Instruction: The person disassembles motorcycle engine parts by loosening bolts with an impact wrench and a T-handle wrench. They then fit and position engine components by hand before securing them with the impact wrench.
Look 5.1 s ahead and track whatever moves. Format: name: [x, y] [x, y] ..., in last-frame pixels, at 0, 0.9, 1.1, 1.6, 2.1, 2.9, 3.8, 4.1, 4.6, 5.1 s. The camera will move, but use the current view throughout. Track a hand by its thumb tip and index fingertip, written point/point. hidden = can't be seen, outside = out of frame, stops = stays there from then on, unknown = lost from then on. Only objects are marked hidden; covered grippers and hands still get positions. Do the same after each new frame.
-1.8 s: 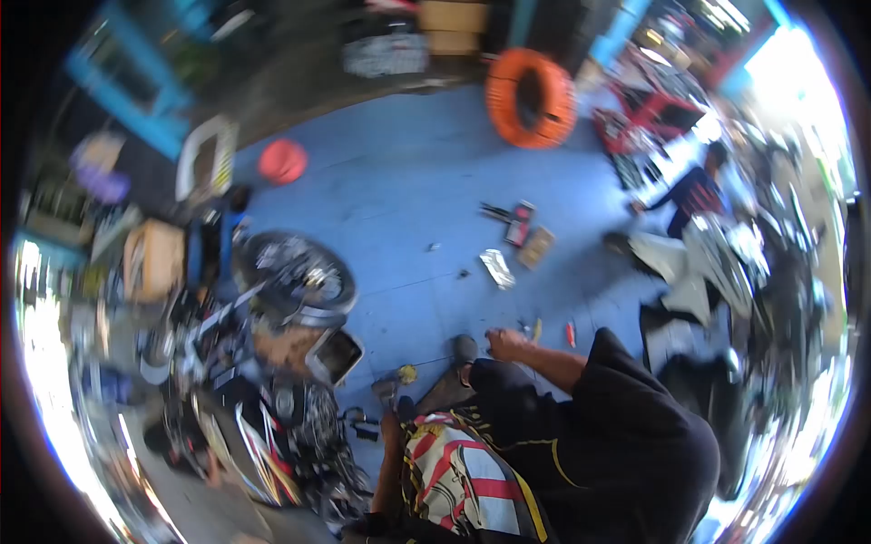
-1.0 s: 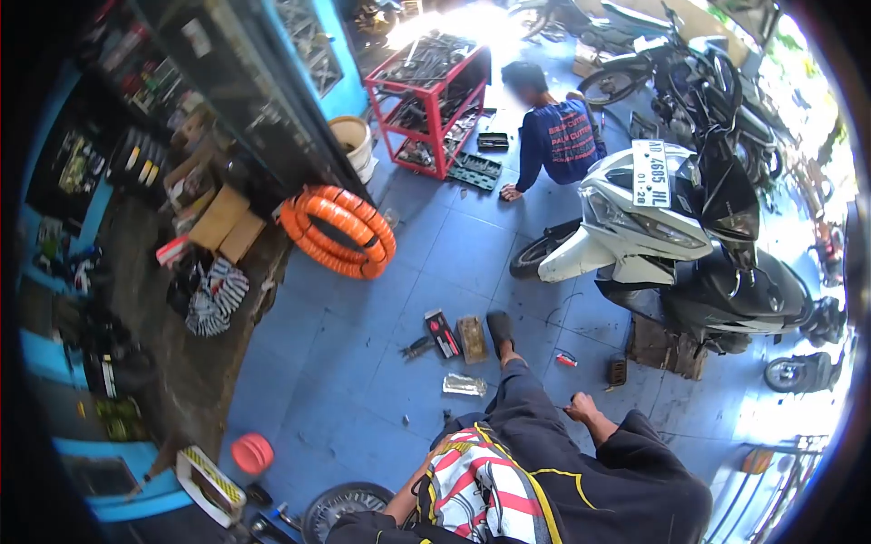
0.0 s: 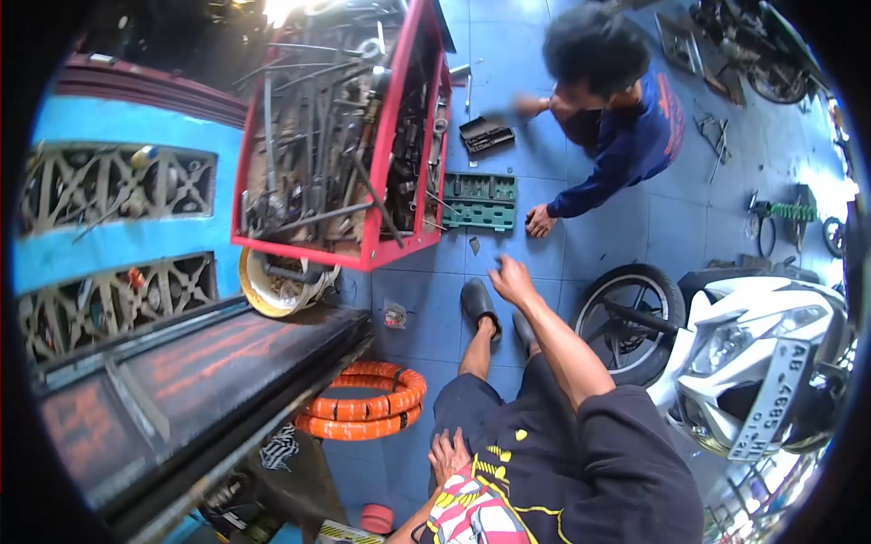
grey cordless impact wrench: hidden hidden hidden hidden hidden [580, 502] [580, 502] [580, 502] [591, 498] [598, 507]
long dark socket: hidden hidden hidden hidden [454, 206] outside outside outside [624, 522] [604, 515]
left hand: [471, 446]/[457, 429] [455, 396]/[439, 389] [458, 395]/[441, 389] [464, 398]/[447, 394] [487, 426]/[483, 425] outside outside outside [621, 522]/[621, 519] [601, 518]/[600, 513]
right hand: [491, 270]/[500, 258] [394, 211]/[391, 203] [396, 200]/[396, 198] [368, 165]/[371, 161] [440, 201]/[451, 200] outside outside [588, 535]/[585, 533] [587, 506]/[584, 509] [597, 514]/[594, 519]

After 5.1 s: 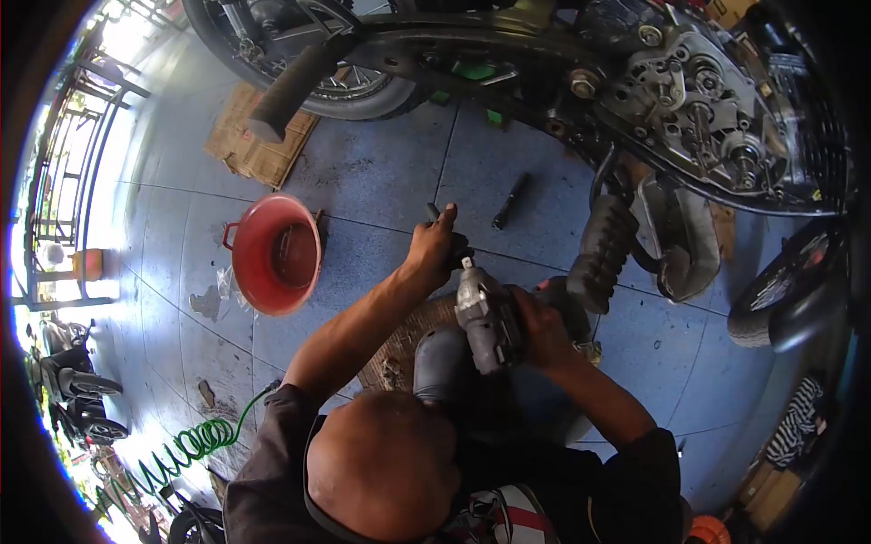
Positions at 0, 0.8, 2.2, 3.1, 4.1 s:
grey cordless impact wrench: [486, 321] [515, 330] [538, 280] [547, 274] [535, 275]
long dark socket: [434, 215] [525, 195] [583, 148] stops
left hand: [453, 207]/[455, 228] [536, 201]/[537, 228] [583, 159]/[588, 181] [590, 160]/[589, 180] [580, 157]/[583, 179]
right hand: [499, 325]/[512, 287] [522, 323]/[514, 305] [523, 288]/[538, 266] [563, 280]/[556, 256] [526, 289]/[539, 270]

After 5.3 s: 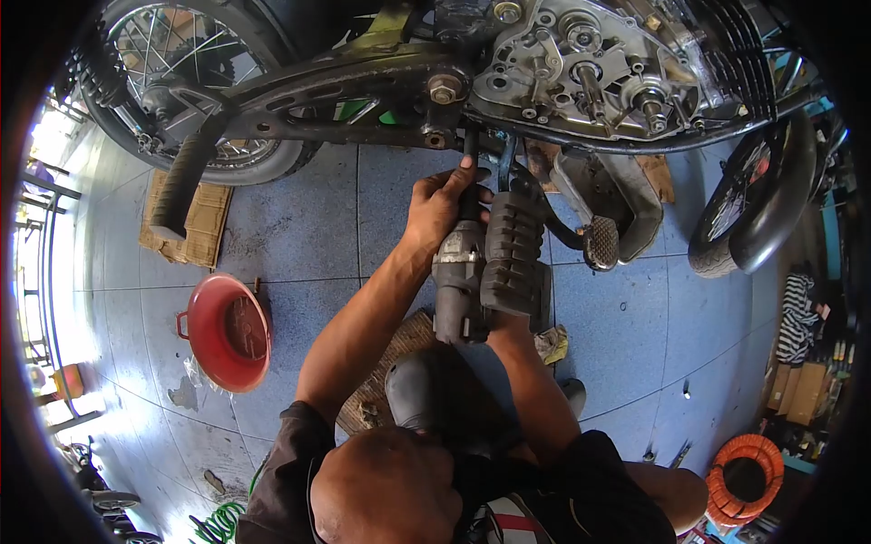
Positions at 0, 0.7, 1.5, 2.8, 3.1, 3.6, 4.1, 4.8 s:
grey cordless impact wrench: [459, 283] [465, 282] [451, 312] [594, 412] [654, 413] [720, 298] [714, 296] [723, 293]
long dark socket: [471, 144] [473, 143] [464, 167] [551, 326] [666, 284] [746, 181] [734, 174] [726, 160]
left hand: [469, 157]/[482, 179] [472, 153]/[488, 173] [458, 184]/[475, 207] [572, 338]/[559, 358] [681, 322]/[657, 332] [748, 210]/[739, 216] [738, 207]/[732, 209] [745, 193]/[734, 197]
right hand: [462, 284]/[471, 259] [461, 286]/[471, 258] [465, 316]/[475, 287] [616, 421]/[617, 388] [649, 406]/[670, 374] [706, 325]/[728, 283] [695, 318]/[720, 277] [693, 311]/[715, 268]

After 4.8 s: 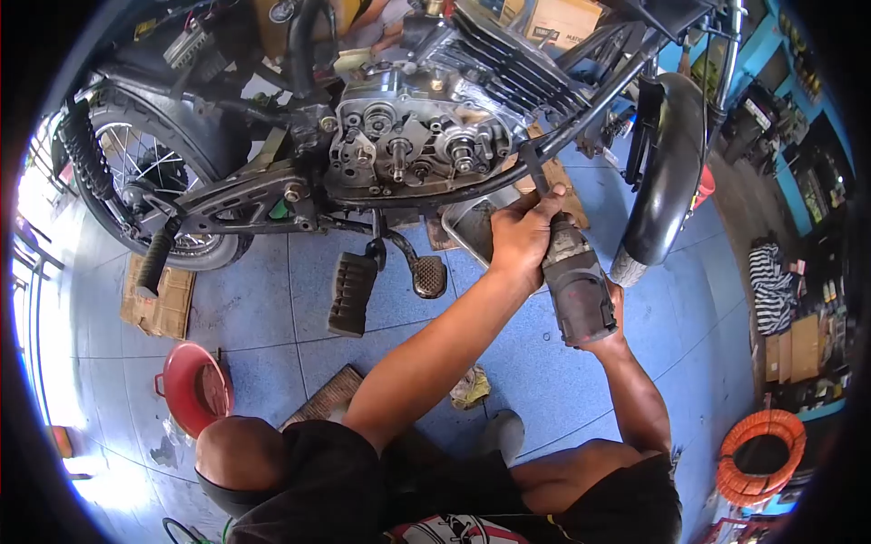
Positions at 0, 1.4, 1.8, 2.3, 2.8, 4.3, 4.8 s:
left hand: [561, 189]/[561, 197] [547, 178]/[560, 197] [543, 177]/[560, 198] [546, 174]/[563, 195] [544, 176]/[564, 200] [540, 175]/[564, 196] [537, 173]/[563, 195]
right hand: [556, 314]/[571, 269] [552, 303]/[557, 280] stops

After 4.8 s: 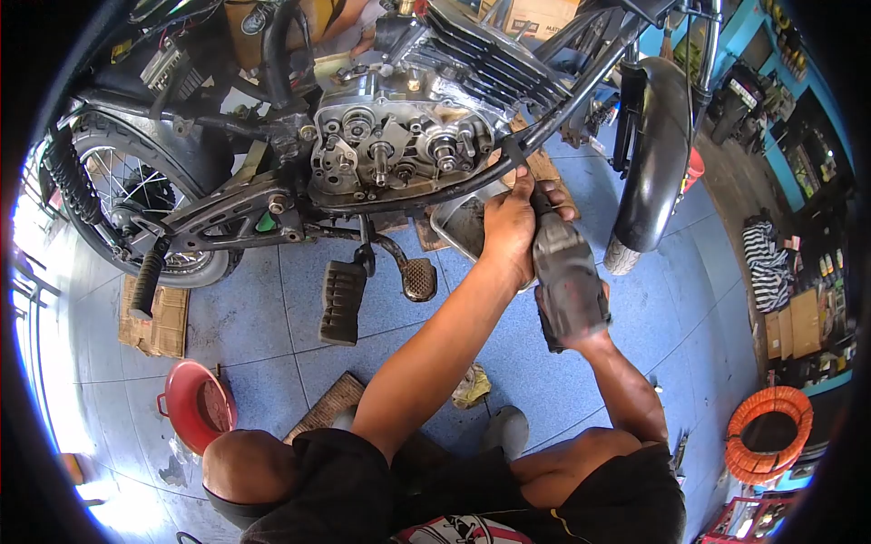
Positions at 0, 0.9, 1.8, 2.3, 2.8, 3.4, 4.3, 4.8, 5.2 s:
grey cordless impact wrench: [568, 282] [539, 293] [543, 294] [564, 289] [576, 290] [504, 347] [585, 340] [622, 421] [622, 421]
long dark socket: [516, 154] [516, 153] [515, 153] [516, 154] [515, 154] [541, 220] [528, 350] stops
left hand: [521, 167]/[548, 187] [519, 164]/[546, 186] [521, 166]/[549, 188] [522, 166]/[548, 187] [521, 163]/[547, 185] [548, 243]/[560, 266] [492, 338]/[473, 339] [492, 432]/[494, 417] outside
right hand: [541, 309]/[550, 275] [538, 290]/[546, 272] [546, 300]/[553, 277] [552, 301]/[560, 266] [550, 301]/[562, 269] [564, 340]/[566, 316] [579, 385]/[574, 363] [575, 374]/[567, 362] [653, 394]/[637, 363]

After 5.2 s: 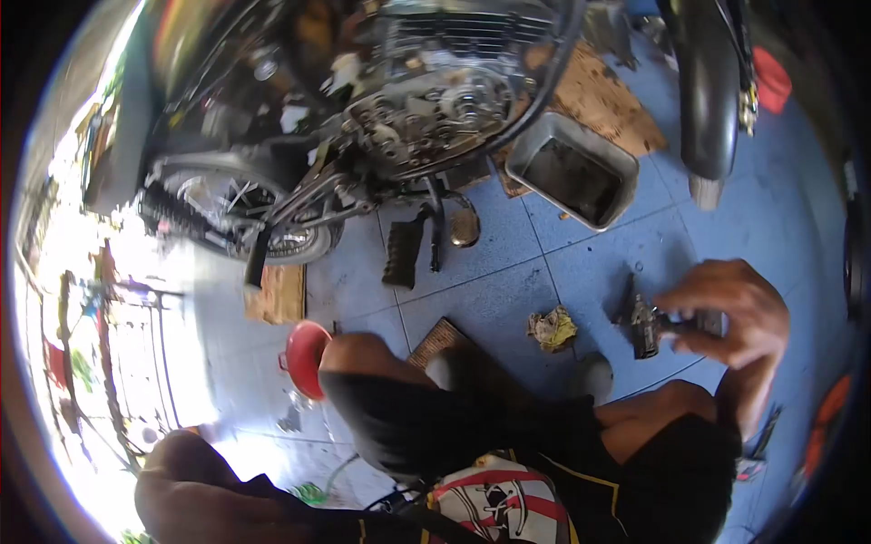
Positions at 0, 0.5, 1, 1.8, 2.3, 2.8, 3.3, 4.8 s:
left hand: [311, 505]/[339, 497] [305, 534]/[319, 526] [281, 528]/[286, 520] [371, 499]/[385, 498] [376, 465]/[370, 456] [386, 481]/[411, 455] [349, 10]/[354, 19] [361, 4]/outside
right hand: [682, 357]/[666, 315] outside outside/[491, 513] unknown

